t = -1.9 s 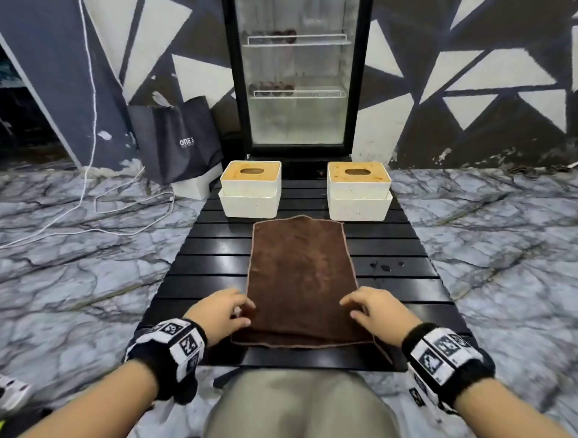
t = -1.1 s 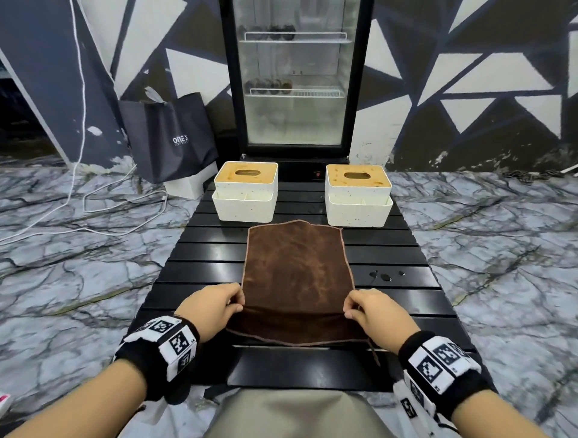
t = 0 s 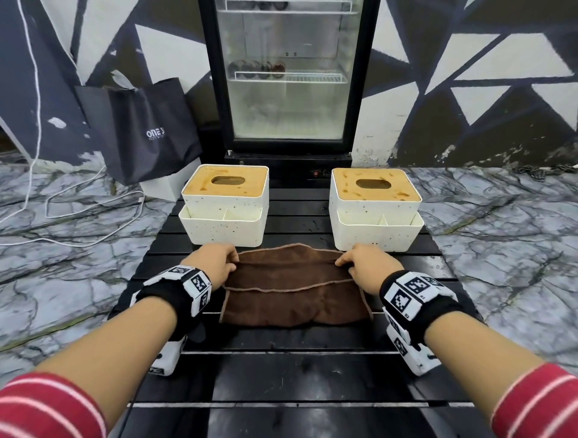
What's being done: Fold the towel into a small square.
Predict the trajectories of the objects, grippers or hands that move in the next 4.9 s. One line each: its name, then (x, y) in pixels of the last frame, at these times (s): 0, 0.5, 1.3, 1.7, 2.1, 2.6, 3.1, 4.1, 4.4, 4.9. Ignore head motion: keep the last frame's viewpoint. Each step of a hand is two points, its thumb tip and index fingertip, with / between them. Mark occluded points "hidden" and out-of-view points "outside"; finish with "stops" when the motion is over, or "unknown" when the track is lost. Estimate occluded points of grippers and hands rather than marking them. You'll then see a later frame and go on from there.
brown towel: (294, 287) (295, 289) (294, 290) (308, 346) (322, 413) (317, 370) (316, 368) (307, 371) (280, 373) (254, 371)
left hand: (233, 265)/(236, 262) (243, 282)/(242, 282) (225, 319)/(234, 314) (217, 378)/(229, 375) outside (225, 343)/(237, 338) (231, 350)/(240, 344) (230, 398)/(238, 366) stops
right hand: (354, 265)/(333, 262) (348, 284)/(341, 277) (372, 317)/(361, 316) (406, 394)/(393, 401) outside (411, 345)/(401, 348) (403, 347)/(395, 351) (403, 378)/(391, 369) (341, 367)/(323, 359) (278, 380)/(278, 371)

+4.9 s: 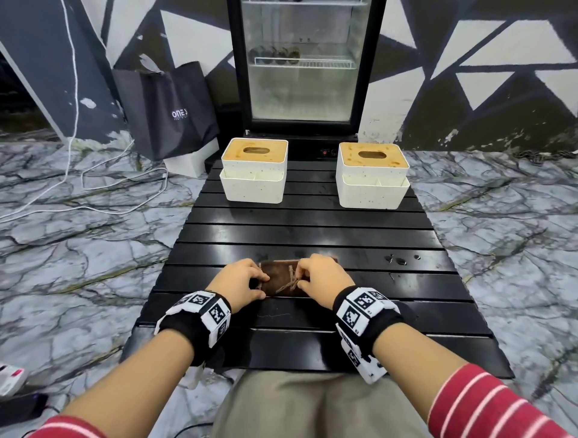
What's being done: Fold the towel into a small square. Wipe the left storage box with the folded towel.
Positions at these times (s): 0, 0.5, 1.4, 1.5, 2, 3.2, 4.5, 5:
brown towel: (281, 278) (286, 279) (379, 280) (380, 278) (378, 277) (341, 291) (485, 355) (485, 355)
left hand: (265, 292)/(269, 275) (266, 292)/(269, 274) (319, 273)/(330, 268) (325, 278)/(334, 270) (336, 283)/(342, 265) (305, 308)/(294, 262) (352, 313)/(347, 272) (249, 202)/(240, 172)
right hand: (298, 279)/(298, 275) (303, 280)/(299, 271) (338, 326)/(348, 276) (338, 326)/(348, 276) (338, 327)/(346, 276) (312, 305)/(303, 273) (364, 300)/(360, 268) (292, 203)/(289, 177)

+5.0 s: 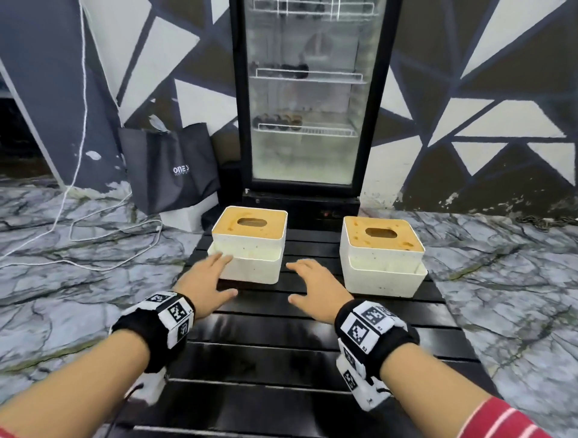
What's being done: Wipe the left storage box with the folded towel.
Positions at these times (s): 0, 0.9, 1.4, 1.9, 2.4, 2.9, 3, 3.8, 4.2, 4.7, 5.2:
white storage box with wooden lid: (248, 245) (250, 253) (266, 317) (305, 406) outside (325, 437) (320, 426) (355, 430) (351, 396) (340, 392) (348, 394)
left hand: (238, 287)/(230, 249) (224, 269)/(221, 235) (233, 348)/(228, 300) outside/(255, 379) outside/(268, 410) outside/(370, 374) outside/(381, 371) outside/(394, 352) (388, 419)/(347, 322) (388, 406)/(333, 305) (402, 428)/(359, 309)
right hand: (289, 295)/(287, 260) (272, 273)/(271, 241) (300, 356)/(296, 308) outside/(344, 398) outside/(370, 427) outside/(409, 433) outside outside/(426, 422) (432, 425)/(437, 394) (412, 431)/(397, 376) (407, 399)/(392, 349)

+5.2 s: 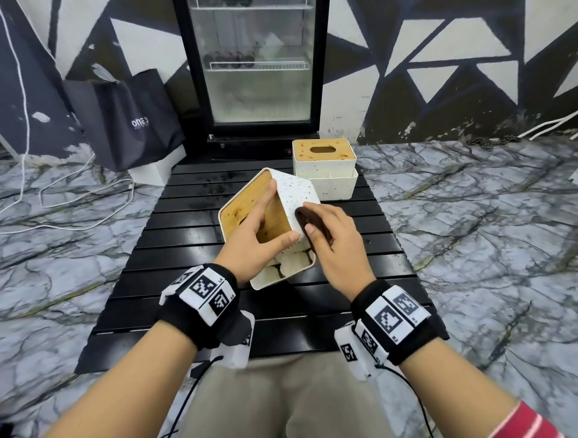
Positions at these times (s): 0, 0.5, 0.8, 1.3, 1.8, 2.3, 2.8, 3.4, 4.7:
brown towel: (311, 222) (308, 220) (308, 217) (308, 224) (301, 223) (311, 216) (307, 211) (304, 191) (291, 196)
left hand: (300, 233)/(276, 177) (301, 235)/(283, 179) (304, 235)/(286, 179) (298, 236)/(278, 177) (281, 221)/(258, 174) (288, 221)/(269, 173) (287, 224)/(269, 176) (290, 226)/(274, 177) (295, 220)/(276, 172)
right hand: (309, 226)/(303, 204) (308, 223)/(302, 200) (308, 221)/(302, 196) (307, 228)/(302, 204) (307, 220)/(299, 201) (313, 217)/(308, 195) (310, 212)/(305, 190) (308, 191)/(301, 169) (297, 197)/(286, 176)

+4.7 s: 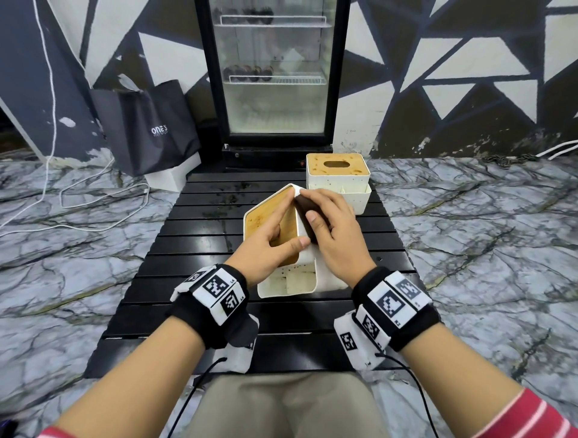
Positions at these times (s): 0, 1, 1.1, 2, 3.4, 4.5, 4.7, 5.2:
brown towel: (306, 213) (313, 249) (304, 246) (301, 228) (309, 241) (321, 228) (327, 233) (323, 244)
white storage box with wooden lid: (291, 242) (280, 243) (278, 243) (282, 244) (286, 241) (297, 266) (294, 263) (287, 258)
left hand: (308, 236)/(291, 187) (285, 232)/(264, 190) (284, 233)/(263, 189) (305, 239)/(284, 190) (302, 236)/(288, 188) (301, 255)/(282, 195) (302, 270)/(298, 211) (299, 278)/(304, 227)
right hand: (312, 213)/(301, 192) (320, 251)/(311, 229) (310, 250)/(301, 227) (309, 226)/(298, 205) (315, 246)/(306, 222) (327, 216)/(316, 196) (333, 221)/(323, 201) (327, 231)/(317, 215)

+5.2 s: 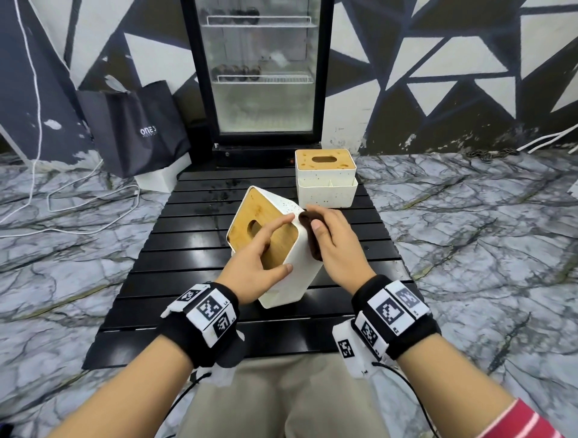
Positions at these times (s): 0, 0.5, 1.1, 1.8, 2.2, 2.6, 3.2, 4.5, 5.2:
brown towel: (311, 231) (300, 241) (307, 243) (302, 244) (297, 242) (301, 241) (303, 230) (301, 247) (305, 217)
white storage box with wooden lid: (277, 246) (273, 247) (277, 238) (276, 236) (278, 235) (281, 234) (288, 235) (283, 238) (285, 239)
left hand: (289, 264)/(292, 215) (294, 257)/(275, 207) (288, 245)/(267, 199) (283, 251)/(267, 204) (288, 250)/(273, 202) (293, 248)/(277, 199) (305, 256)/(288, 203) (290, 239)/(278, 193) (291, 246)/(279, 197)
right hand: (314, 219)/(305, 204) (306, 232)/(295, 214) (310, 234)/(302, 216) (308, 240)/(300, 219) (303, 238)/(294, 217) (307, 237)/(298, 217) (309, 227)/(300, 207) (305, 244)/(296, 225) (310, 217)/(303, 197)

